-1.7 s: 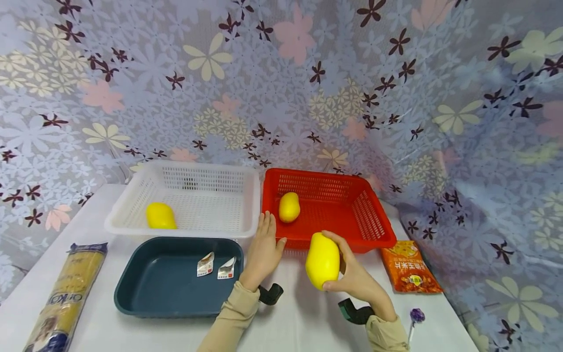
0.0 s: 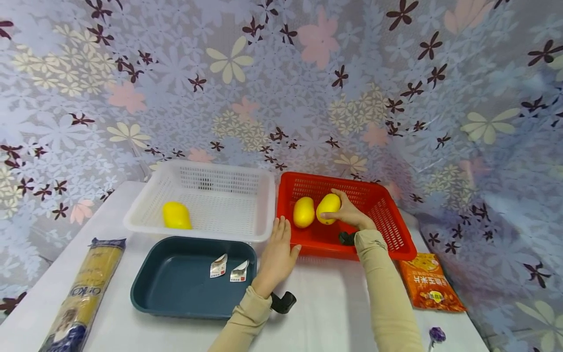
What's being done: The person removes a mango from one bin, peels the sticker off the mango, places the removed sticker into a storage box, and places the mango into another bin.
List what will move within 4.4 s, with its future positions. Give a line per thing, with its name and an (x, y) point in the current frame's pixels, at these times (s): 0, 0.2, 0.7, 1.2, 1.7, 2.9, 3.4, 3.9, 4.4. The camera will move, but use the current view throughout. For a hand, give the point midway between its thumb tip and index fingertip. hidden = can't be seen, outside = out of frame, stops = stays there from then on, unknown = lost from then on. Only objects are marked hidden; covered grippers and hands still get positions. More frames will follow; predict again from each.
left hand: (301, 232) (301, 233) (302, 233) (302, 233) (301, 233) (295, 245) (261, 242) (231, 233) (187, 204)
right hand: (333, 200) (335, 202) (332, 204) (332, 205) (332, 206) (321, 204) (286, 221) (262, 227) (264, 226)

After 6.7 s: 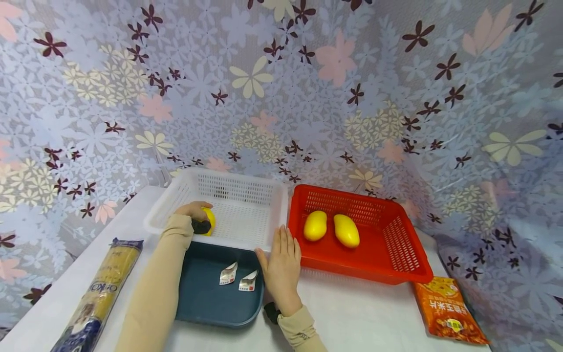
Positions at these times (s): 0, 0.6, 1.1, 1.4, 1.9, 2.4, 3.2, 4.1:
yellow mango: (203, 220) (211, 211) (218, 215) (220, 213) (231, 234) (266, 248) (298, 295) (304, 323)
left hand: (220, 213) (226, 201) (231, 204) (231, 203) (240, 226) (273, 247) (312, 298) (315, 332)

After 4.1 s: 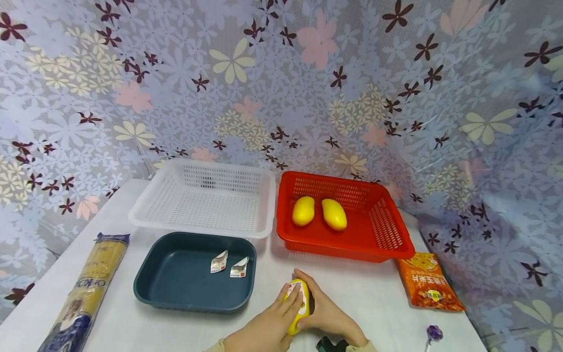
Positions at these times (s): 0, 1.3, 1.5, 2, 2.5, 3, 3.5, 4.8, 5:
white fruit sticker with orange picture: (297, 297) (297, 298) (297, 298) (298, 299) (297, 302) (297, 302) (299, 300) (209, 254) (199, 257)
left hand: (306, 313) (292, 288) (293, 287) (295, 290) (304, 284) (304, 281) (309, 287) (217, 243) (205, 248)

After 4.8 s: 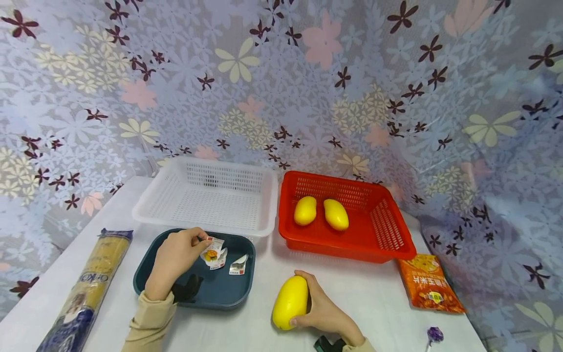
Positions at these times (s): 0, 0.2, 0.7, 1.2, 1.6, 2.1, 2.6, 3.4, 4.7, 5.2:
yellow mango: (290, 302) (290, 303) (290, 302) (290, 303) (291, 303) (293, 304) (294, 306) (299, 313) (380, 228) (379, 207)
white fruit sticker with orange picture: (212, 251) (201, 254) stops
left hand: (219, 241) (208, 246) (207, 251) (206, 252) (205, 251) (216, 247) (288, 233) (306, 225) stops
right hand: (299, 292) (299, 293) (299, 292) (299, 291) (299, 292) (302, 295) (302, 297) (309, 302) (394, 225) (389, 203)

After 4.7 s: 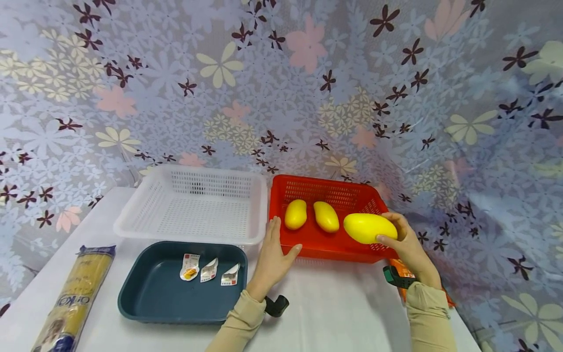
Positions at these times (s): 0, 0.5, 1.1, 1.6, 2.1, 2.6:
yellow mango: (370, 229) (368, 207) (356, 207) (352, 211) (347, 217) hidden
right hand: (384, 225) (378, 203) (365, 202) (362, 209) (365, 212) unknown

